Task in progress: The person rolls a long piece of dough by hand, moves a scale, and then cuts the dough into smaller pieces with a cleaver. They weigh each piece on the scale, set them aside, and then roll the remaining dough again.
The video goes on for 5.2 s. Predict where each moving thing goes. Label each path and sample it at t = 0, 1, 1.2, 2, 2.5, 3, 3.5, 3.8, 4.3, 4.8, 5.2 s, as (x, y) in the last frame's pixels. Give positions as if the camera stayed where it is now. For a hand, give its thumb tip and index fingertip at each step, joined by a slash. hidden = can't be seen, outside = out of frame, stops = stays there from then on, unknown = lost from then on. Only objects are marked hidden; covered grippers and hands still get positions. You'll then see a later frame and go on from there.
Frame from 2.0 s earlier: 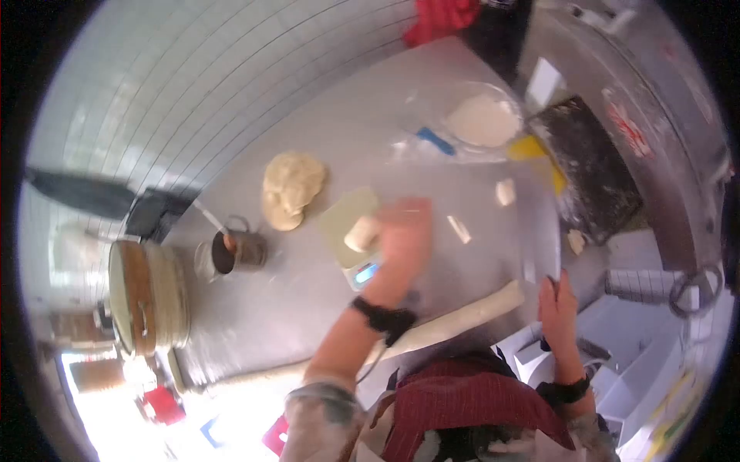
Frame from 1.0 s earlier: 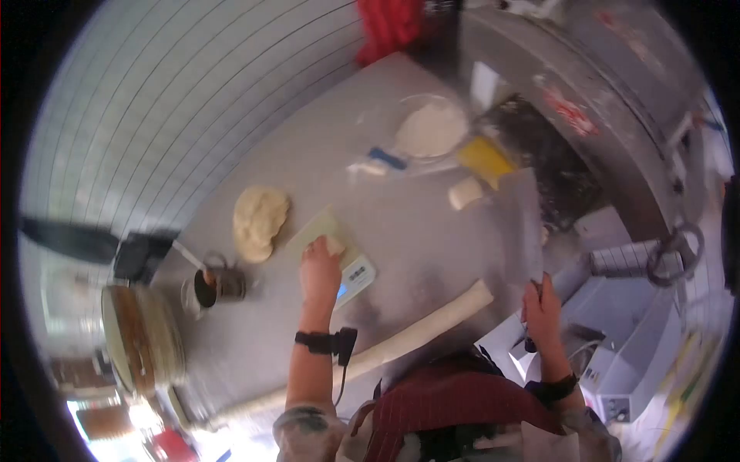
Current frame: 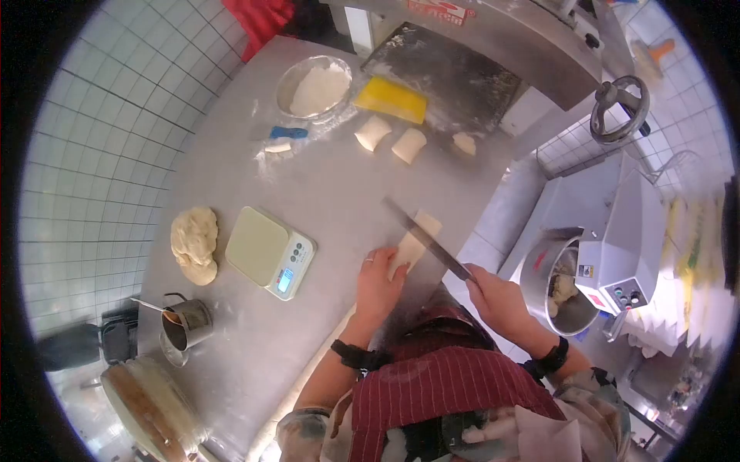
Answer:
steel cleaver: (425, 238) (447, 183) (461, 179) (399, 224) (410, 206) (407, 168) (366, 192) (364, 193) (344, 186) (425, 138) (430, 157)
cut dough piece: hidden (431, 217) (345, 209) (254, 252) (258, 248) (354, 194) (365, 211) (365, 212) (370, 213) (339, 157) (302, 198)
left hand: (402, 264)/(394, 253) (430, 231)/(416, 211) (354, 225)/(338, 210) (244, 294)/(218, 285) (266, 250)/(235, 233) (357, 189)/(344, 182) (352, 210)/(343, 208) (351, 213)/(342, 204) (361, 207)/(350, 207) (343, 158)/(332, 133) (288, 224)/(283, 201)
right hand: (471, 285)/(468, 267) (477, 236)/(476, 220) (484, 232)/(486, 219) (433, 280)/(438, 270) (445, 262)/(447, 248) (451, 210)/(448, 198) (435, 219)/(420, 204) (432, 219)/(415, 200) (402, 212)/(393, 199) (464, 181)/(459, 169) (469, 199)/(466, 187)

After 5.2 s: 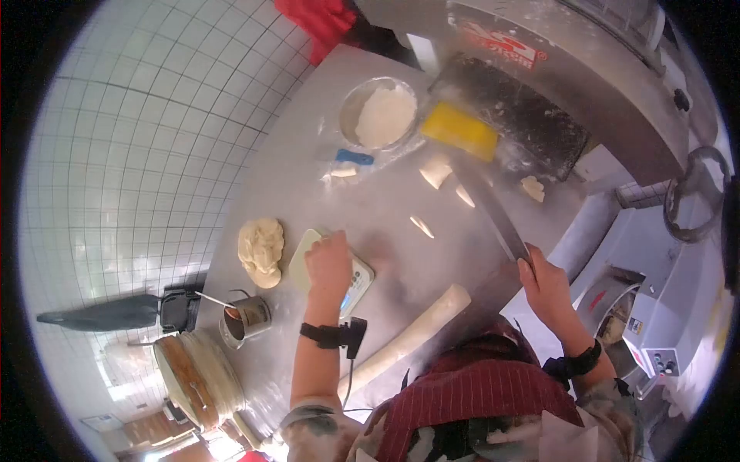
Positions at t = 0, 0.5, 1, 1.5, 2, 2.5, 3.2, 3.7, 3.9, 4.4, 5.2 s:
steel cleaver: (491, 211) (474, 237) (483, 244) (496, 250) (491, 262) (449, 313) (435, 319) (467, 275) (491, 270) (471, 274) (468, 274)
cut dough piece: (362, 234) (323, 271) (323, 271) (356, 235) (411, 200) stops
cut dough piece: hidden hidden hidden hidden hidden hidden (449, 302) (466, 293) (397, 262) (310, 274) (321, 264)
left hand: (347, 255)/(344, 233) (425, 224)/(425, 213) (284, 249)/(281, 236) (359, 245)/(342, 225) (405, 226)/(385, 202) (413, 333)/(406, 314) (425, 330)/(423, 318) (459, 301)/(450, 282) (401, 277)/(387, 259) (291, 288)/(264, 278) (330, 268)/(303, 244)
right hand: (522, 264)/(523, 247) (501, 292)/(506, 273) (506, 306)/(510, 291) (516, 310)/(519, 296) (509, 319)/(514, 302) (476, 366)/(483, 348) (466, 365)/(467, 346) (484, 335)/(491, 315) (499, 331)/(507, 313) (485, 331)/(491, 317) (486, 327)/(491, 314)

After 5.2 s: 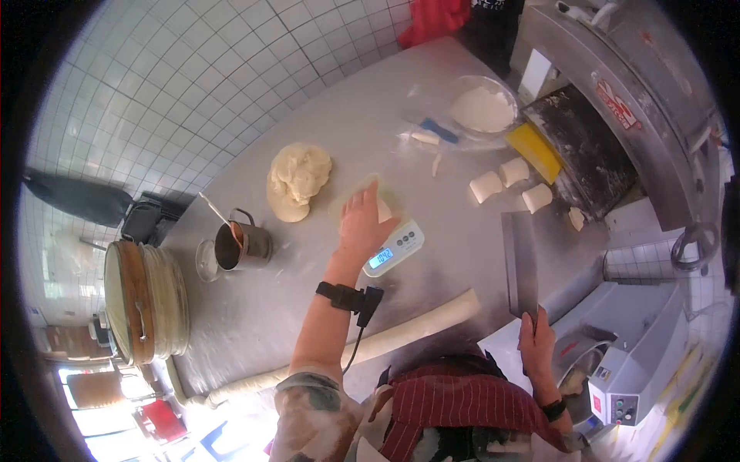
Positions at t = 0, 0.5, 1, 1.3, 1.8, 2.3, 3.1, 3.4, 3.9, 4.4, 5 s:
steel cleaver: (520, 266) (535, 261) (537, 257) (531, 259) (540, 279) (514, 293) (450, 319) (472, 312) (517, 295) (500, 283) (504, 282)
cut dough piece: (383, 210) (381, 209) (380, 203) (445, 184) (438, 193) stops
cut dough piece: hidden hidden hidden hidden hidden hidden (463, 307) (453, 310) (381, 206) (370, 214) (383, 208)
left hand: (393, 217)/(374, 182) (386, 220)/(374, 192) (383, 215)/(372, 191) (445, 198)/(438, 174) (439, 163)/(437, 162) (440, 203)/(437, 177) (437, 327)/(435, 316) (446, 320)/(444, 298) (383, 224)/(373, 197) (330, 233)/(314, 218) (388, 216)/(378, 189)
right hand: (526, 317)/(529, 308) (541, 309)/(545, 298) (543, 306)/(546, 295) (539, 311)/(542, 299) (542, 329)/(546, 319) (524, 350)/(529, 336) (462, 363)/(467, 348) (481, 366)/(488, 352) (516, 348)/(520, 338) (511, 332)/(514, 325) (516, 330)/(519, 322)

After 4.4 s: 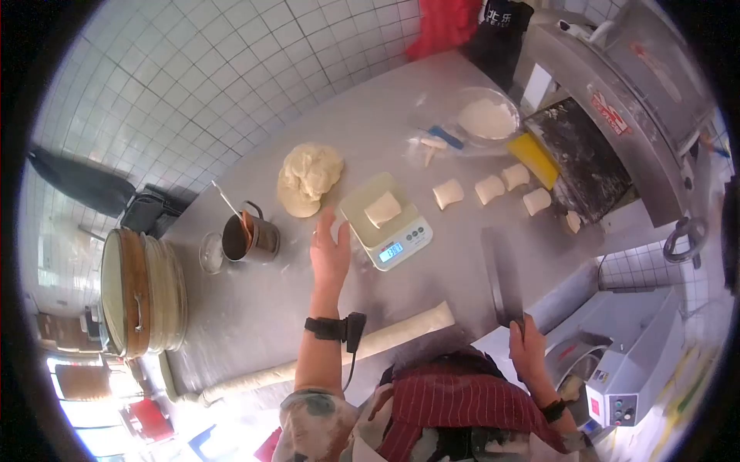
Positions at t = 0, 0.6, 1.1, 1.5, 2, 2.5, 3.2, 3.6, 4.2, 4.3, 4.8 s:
steel cleaver: (503, 278) (504, 280) (505, 274) (474, 278) (474, 277) (491, 276) (523, 276) (533, 276) (505, 273) (501, 273) (505, 260)
cut dough piece: (383, 209) (394, 205) (478, 274) (475, 279) (478, 280) (489, 284) (374, 210) (374, 210) (374, 210) (374, 210) (397, 208)
small dough sliver: hidden hidden hidden hidden (486, 264) (485, 256) (488, 259) (488, 279) (457, 274) (451, 274) (451, 274)
left hand: (344, 225)/(329, 211) (399, 212)/(390, 186) (473, 267)/(468, 256) (468, 268)/(464, 259) (473, 267)/(466, 259) (493, 295)/(490, 277) (441, 246)/(441, 239) (481, 276)/(483, 269) (454, 276)/(458, 270) (435, 266)/(441, 255) (404, 210)/(393, 189)
right hand: (514, 325)/(517, 319) (519, 323)/(522, 316) (533, 315)/(536, 305) (526, 325)/(527, 306) (527, 321)/(525, 300) (520, 304)/(518, 295) (536, 322)/(539, 314) (545, 319)/(548, 311) (537, 314)/(540, 294) (535, 310)/(539, 290) (543, 280)/(546, 260)

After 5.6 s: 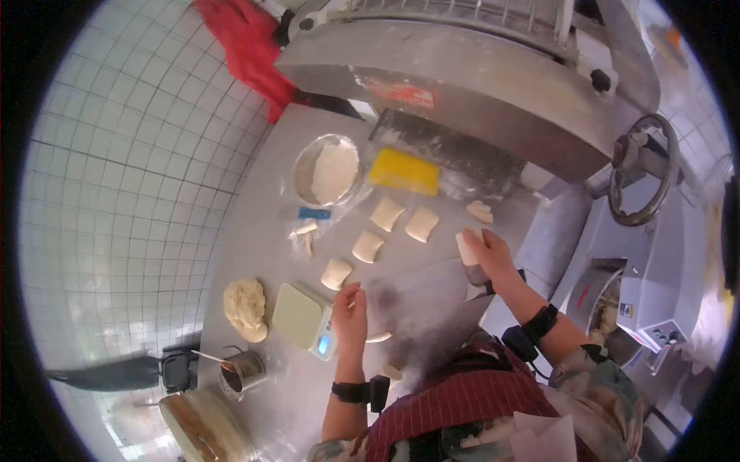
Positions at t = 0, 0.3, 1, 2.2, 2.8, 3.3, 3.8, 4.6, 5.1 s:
steel cleaver: (434, 289) (434, 289) (444, 297) (393, 387) (393, 375) (436, 346) (439, 328) (468, 290) (459, 292)
cut dough piece: hidden hidden hidden (391, 371) (391, 371) (331, 325) (304, 312) (304, 312) (332, 311)
small dough sliver: (379, 337) (385, 335) (367, 330) (365, 319) (365, 319) (365, 319) (365, 319) (290, 284) (303, 279)
left hand: (361, 293)/(356, 286) (378, 317)/(373, 308) (364, 340)/(362, 333) (369, 397)/(364, 387) (372, 397)/(363, 387) (335, 338)/(319, 327) (302, 342)/(286, 331) (274, 300)/(266, 279) (335, 314)/(316, 301)
right hand: (462, 241)/(471, 233) (459, 236)/(468, 219) (487, 314)/(474, 294) (410, 437)/(409, 423) (407, 422)/(409, 407) (444, 406)/(450, 391) (452, 385)/(455, 370) (491, 346)/(492, 333) (490, 342)/(491, 326)

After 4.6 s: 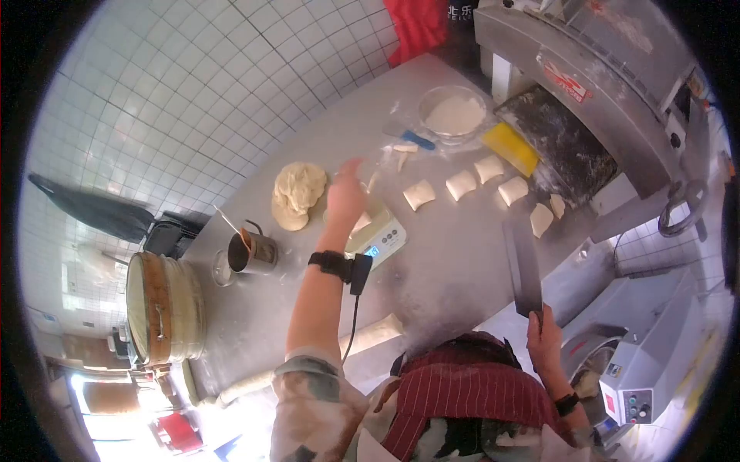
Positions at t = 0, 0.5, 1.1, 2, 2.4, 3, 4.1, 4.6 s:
steel cleaver: (523, 266) (518, 264) (475, 264) (473, 264) (482, 256) (556, 249) (466, 296) (452, 290)
cut dough piece: (419, 194) (419, 194) (419, 194) (419, 194) (419, 194) (419, 194) (469, 225) (434, 212)
cut dough piece: (362, 221) (394, 229) (453, 273) (457, 275) (465, 275) (511, 240) stops
left hand: (355, 184)/(360, 162) (405, 227)/(393, 207) (452, 266)/(446, 255) (455, 266)/(450, 256) (468, 281)/(462, 264) (489, 223)/(485, 200) (469, 233)/(464, 209) (436, 208)/(429, 193)
right hand: (533, 316)/(536, 305) (533, 311)/(536, 299) (510, 316)/(509, 300) (510, 314)/(508, 289) (505, 294)/(503, 277) (561, 301)/(564, 289) (489, 328)/(483, 307) (485, 335)/(486, 307)

